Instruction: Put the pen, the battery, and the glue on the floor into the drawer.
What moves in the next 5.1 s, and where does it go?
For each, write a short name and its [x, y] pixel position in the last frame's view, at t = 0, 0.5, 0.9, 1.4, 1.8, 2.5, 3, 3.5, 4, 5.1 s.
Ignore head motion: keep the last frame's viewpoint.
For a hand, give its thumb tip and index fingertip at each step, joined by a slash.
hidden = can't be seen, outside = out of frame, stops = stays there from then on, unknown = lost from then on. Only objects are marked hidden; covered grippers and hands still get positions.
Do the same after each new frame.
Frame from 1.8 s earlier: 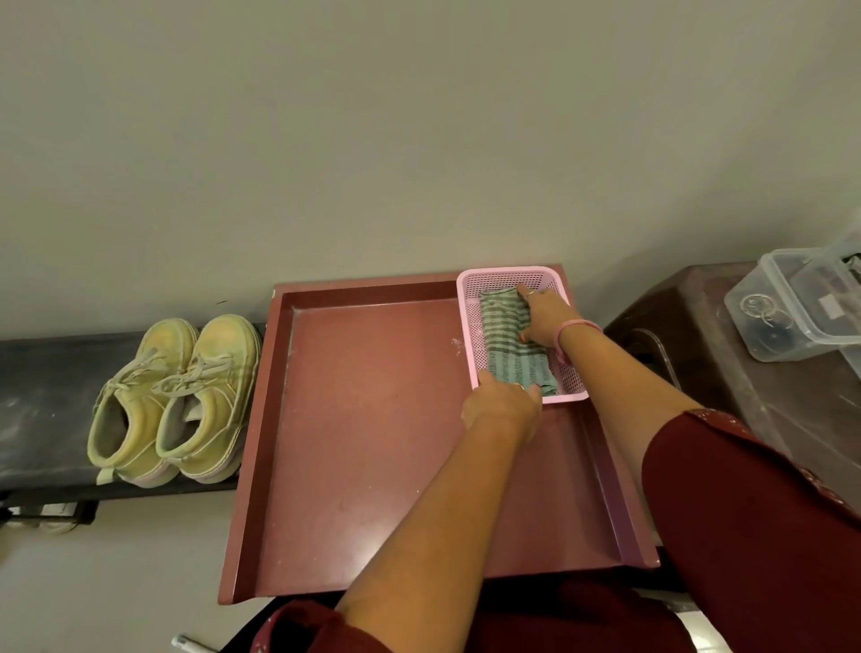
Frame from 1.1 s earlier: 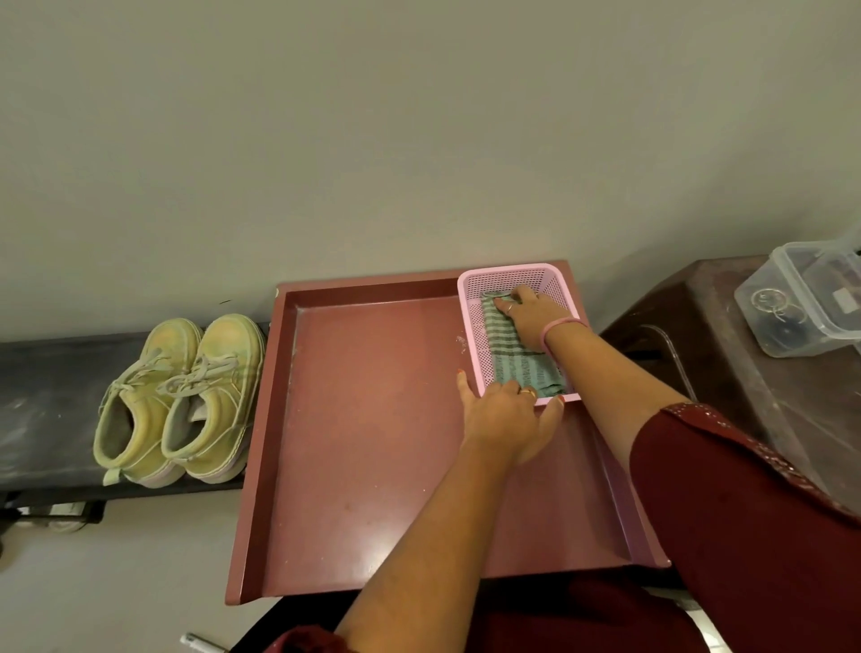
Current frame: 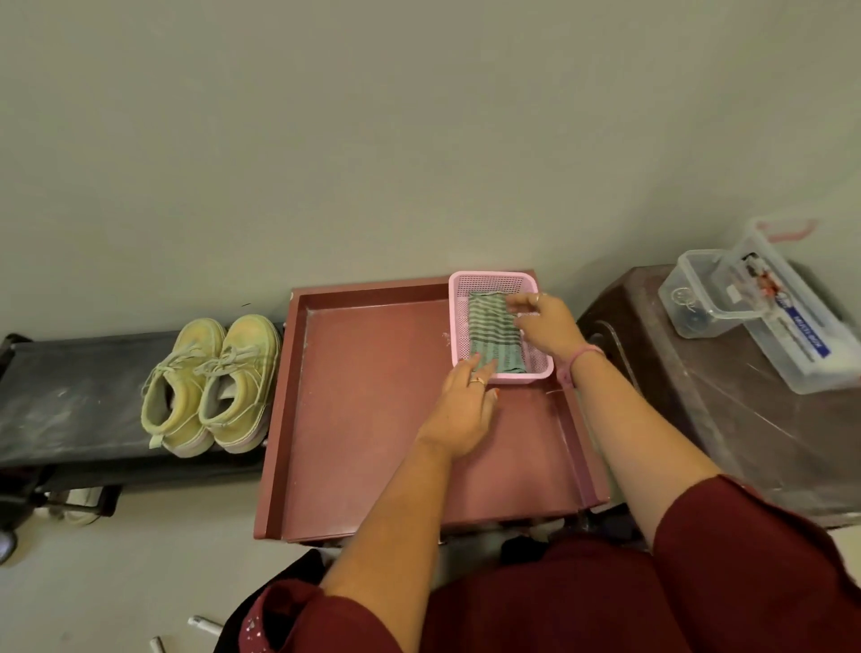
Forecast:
reddish-brown drawer: hidden [431, 563] [431, 563] [432, 525] [440, 525] [451, 565] [453, 554] [455, 548] [300, 527] [300, 527]
left hand: [491, 390]/[486, 360] [380, 553]/[384, 511] [286, 623]/[294, 590] [311, 560]/[314, 540] [332, 558]/[335, 541] [384, 646]/outside outside outside/[372, 635] outside/[173, 623] outside
right hand: [525, 321]/[506, 303] [506, 516]/[480, 495] [466, 617]/[441, 597] [456, 581]/[425, 535] [457, 592]/[428, 554] outside outside outside [300, 650]/outside [225, 628]/[209, 626]

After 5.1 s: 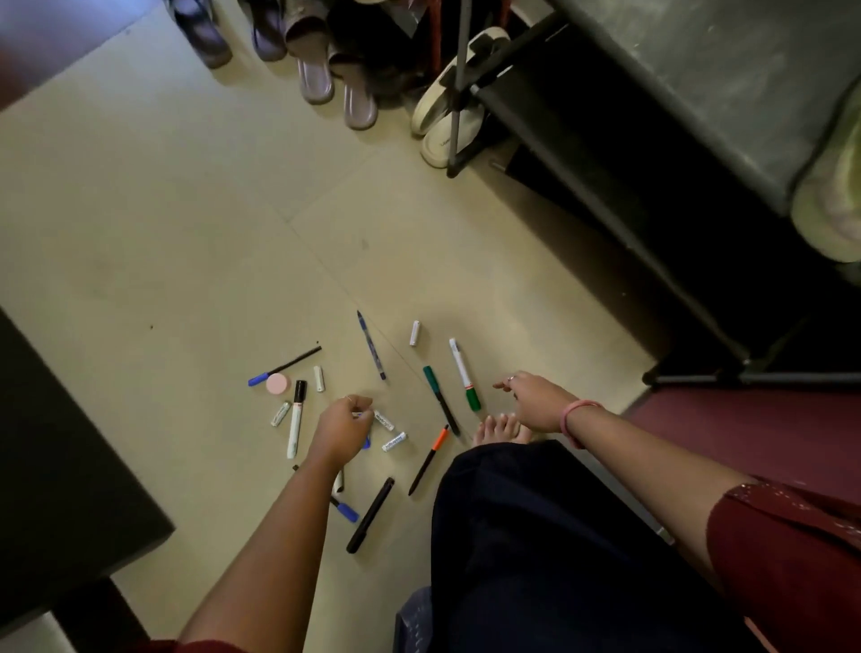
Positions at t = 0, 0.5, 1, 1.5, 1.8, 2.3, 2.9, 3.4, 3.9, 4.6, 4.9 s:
white marker with green cap: [464, 373] [464, 373] [468, 362] [486, 357] [481, 361] [419, 359] [455, 377] [461, 383] [430, 376] [471, 378] [448, 382]
white marker with black cap: [339, 478] [339, 478] [339, 478] [338, 444] [328, 424] [407, 364] [449, 381] [457, 374] [428, 379] [470, 381] [450, 390]
white marker with black cap: [296, 419] [296, 419] [296, 419] [296, 419] [296, 419] [296, 419] [298, 413] [302, 400] [415, 390] [474, 387] [454, 398]
all-black marker: [370, 514] [370, 514] [370, 514] [370, 514] [370, 514] [370, 514] [370, 514] [370, 514] [370, 514] [377, 508] [383, 433]
left hand: [365, 413]/[369, 406] [362, 441]/[364, 430] [342, 466]/[338, 457] [343, 463]/[333, 465] [343, 436]/[343, 440] [415, 378]/[418, 375] [301, 438]/[293, 434] [319, 417]/[319, 419] [423, 416]/[419, 408] [380, 505]/[370, 509] [386, 433]/[387, 437]
right hand: [515, 406]/[492, 381] [482, 428]/[460, 395] [485, 392]/[478, 380] [496, 355]/[506, 342] [482, 339]/[488, 331] [384, 343]/[391, 359] [424, 362]/[433, 362] [429, 363]/[437, 357] [394, 359]/[404, 371] [437, 364]/[452, 366] [415, 383]/[432, 379]

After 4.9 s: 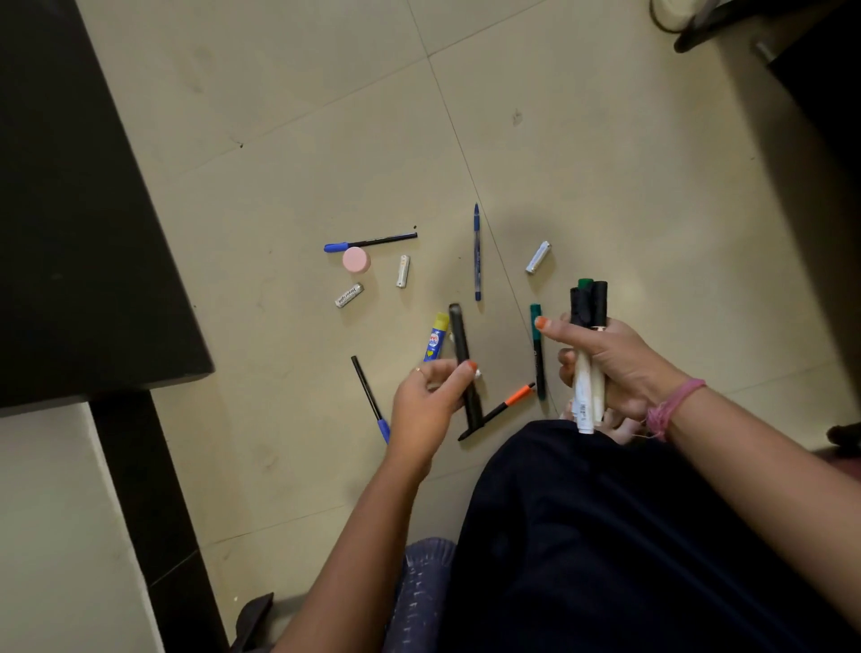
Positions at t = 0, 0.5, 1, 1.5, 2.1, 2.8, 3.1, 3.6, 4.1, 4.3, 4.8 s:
white marker with green cap: [585, 337] [588, 330] [688, 326] hidden hidden hidden hidden outside outside outside outside
white marker with black cap: [599, 350] [600, 333] [709, 332] hidden hidden hidden hidden outside outside outside outside
white marker with black cap: [583, 361] [589, 350] [688, 356] hidden hidden hidden hidden outside outside outside outside
all-black marker: [465, 366] [563, 310] [658, 306] hidden hidden hidden hidden outside outside outside outside
left hand: [470, 368]/[468, 372] [551, 343]/[546, 323] [637, 357]/[611, 334] unknown
right hand: [537, 320]/[560, 323] [544, 299]/[541, 316] [623, 296]/[634, 307] unknown

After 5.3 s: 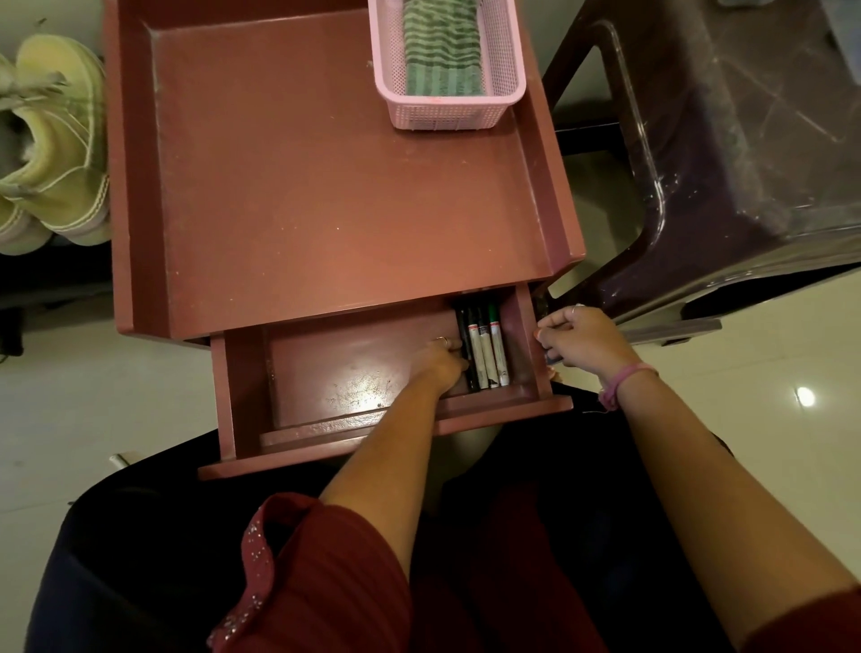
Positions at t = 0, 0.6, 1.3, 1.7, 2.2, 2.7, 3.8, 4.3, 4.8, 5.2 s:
black pen with green cap: [169, 479] [169, 479] [169, 479] [169, 479] [169, 479] [169, 479] [161, 477] [113, 466] [82, 468] [87, 473]
black pen with orange cap: [218, 513] [218, 513] [218, 513] [218, 513] [218, 513] [218, 513] [217, 502] [148, 520] [110, 464] [117, 464]
left hand: [465, 363]/[458, 347] [458, 360]/[458, 349] [260, 407]/[267, 386] outside outside [137, 628]/[142, 618] [230, 524]/[226, 510] [159, 518]/[150, 516] [102, 524]/[102, 524] [116, 506]/[102, 517]
right hand: [540, 330]/[536, 330] [539, 323]/[533, 328] [369, 377]/[360, 394] outside outside [120, 480]/[111, 495] [189, 483]/[182, 474] [130, 476]/[124, 471] [81, 469]/[92, 478] [86, 475]/[102, 481]

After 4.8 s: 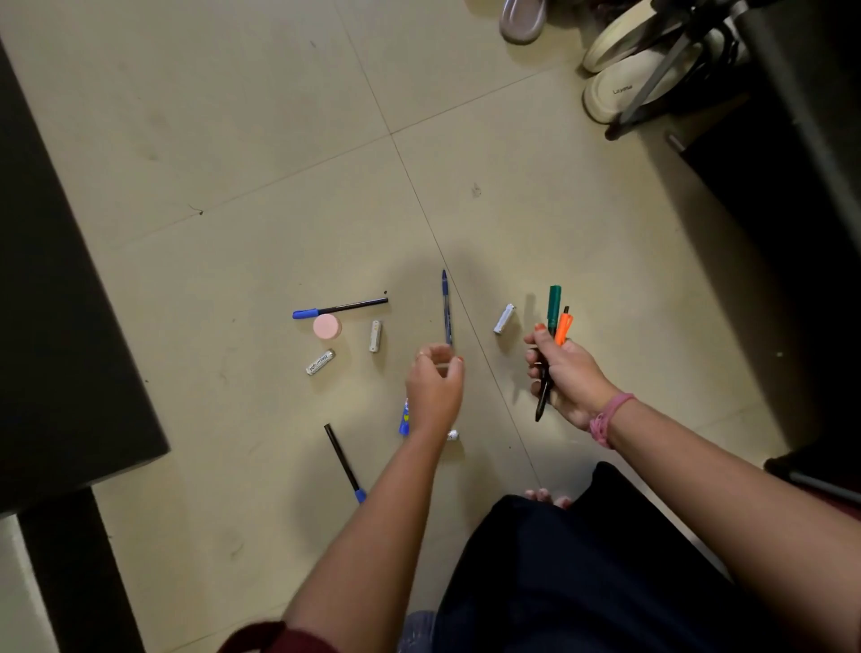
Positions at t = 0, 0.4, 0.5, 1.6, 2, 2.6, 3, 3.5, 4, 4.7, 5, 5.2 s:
black pen with green cap: [550, 339] [549, 352] [549, 355] [554, 358] [546, 348] [591, 358] [845, 379] hidden hidden hidden hidden hidden
black pen with orange cap: [553, 364] [560, 379] [562, 383] [566, 385] [560, 378] [604, 389] [827, 424] hidden hidden hidden hidden hidden
slim blue ballpoint pen: [447, 310] [447, 310] [446, 308] [366, 254] [284, 439] [325, 463] [426, 441] hidden hidden hidden hidden hidden
black pen with blue cap: [340, 308] [340, 308] [340, 308] [349, 255] [298, 449] [334, 472] [443, 465] hidden hidden hidden hidden hidden
black pen with blue cap: [346, 464] [346, 464] [346, 464] [346, 464] [346, 464] [343, 461] [440, 424] hidden hidden hidden hidden outside
left hand: [453, 355]/[448, 349] [454, 334]/[434, 317] [446, 339]/[433, 324] [340, 264]/[334, 265] [332, 443]/[323, 461] [354, 461]/[356, 477] [464, 436]/[480, 460] unknown
right hand: [536, 324]/[526, 342] [534, 339]/[525, 358] [534, 342]/[525, 361] [540, 348]/[530, 363] [530, 341]/[523, 354] [589, 340]/[566, 360] [819, 382]/[763, 368] unknown

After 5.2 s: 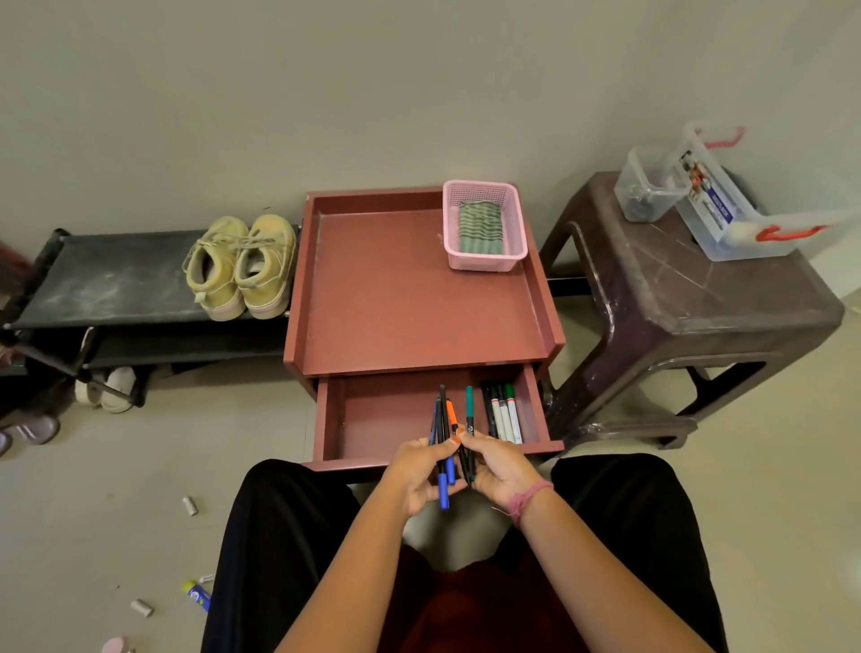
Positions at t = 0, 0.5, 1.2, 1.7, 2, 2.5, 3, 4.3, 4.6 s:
black pen with green cap: [470, 432] [481, 416] [477, 413] [469, 386] [469, 386] [469, 386] [469, 386] hidden hidden
black pen with orange cap: [459, 440] [444, 416] [428, 404] [438, 404] [456, 401] [470, 413] [469, 389] stops
slim blue ballpoint pen: [436, 434] [424, 421] [413, 410] [422, 408] [423, 408] [416, 408] [426, 410] [449, 418] [457, 419]
black pen with blue cap: [441, 455] [430, 431] [420, 420] [428, 420] [428, 420] [423, 421] [431, 421] [463, 425] [463, 425]
black pen with blue cap: [447, 435] [433, 416] [420, 407] [429, 408] [431, 407] [425, 408] [435, 409] [471, 424] [471, 423]
left hand: [461, 446]/[457, 449] [446, 427]/[446, 427] [431, 414]/[432, 414] [440, 408]/[439, 411] [441, 411]/[438, 411] [434, 411]/[430, 413] [445, 412]/[442, 412] [446, 428]/[441, 427] [448, 433]/[451, 427]
right hand: [456, 436]/[447, 433] [475, 420]/[475, 420] [476, 414]/[488, 414] [434, 395]/[435, 404] [455, 395]/[458, 402] [466, 414]/[480, 415] [434, 391]/[436, 406] [481, 409]/[480, 405] [481, 414]/[477, 413]

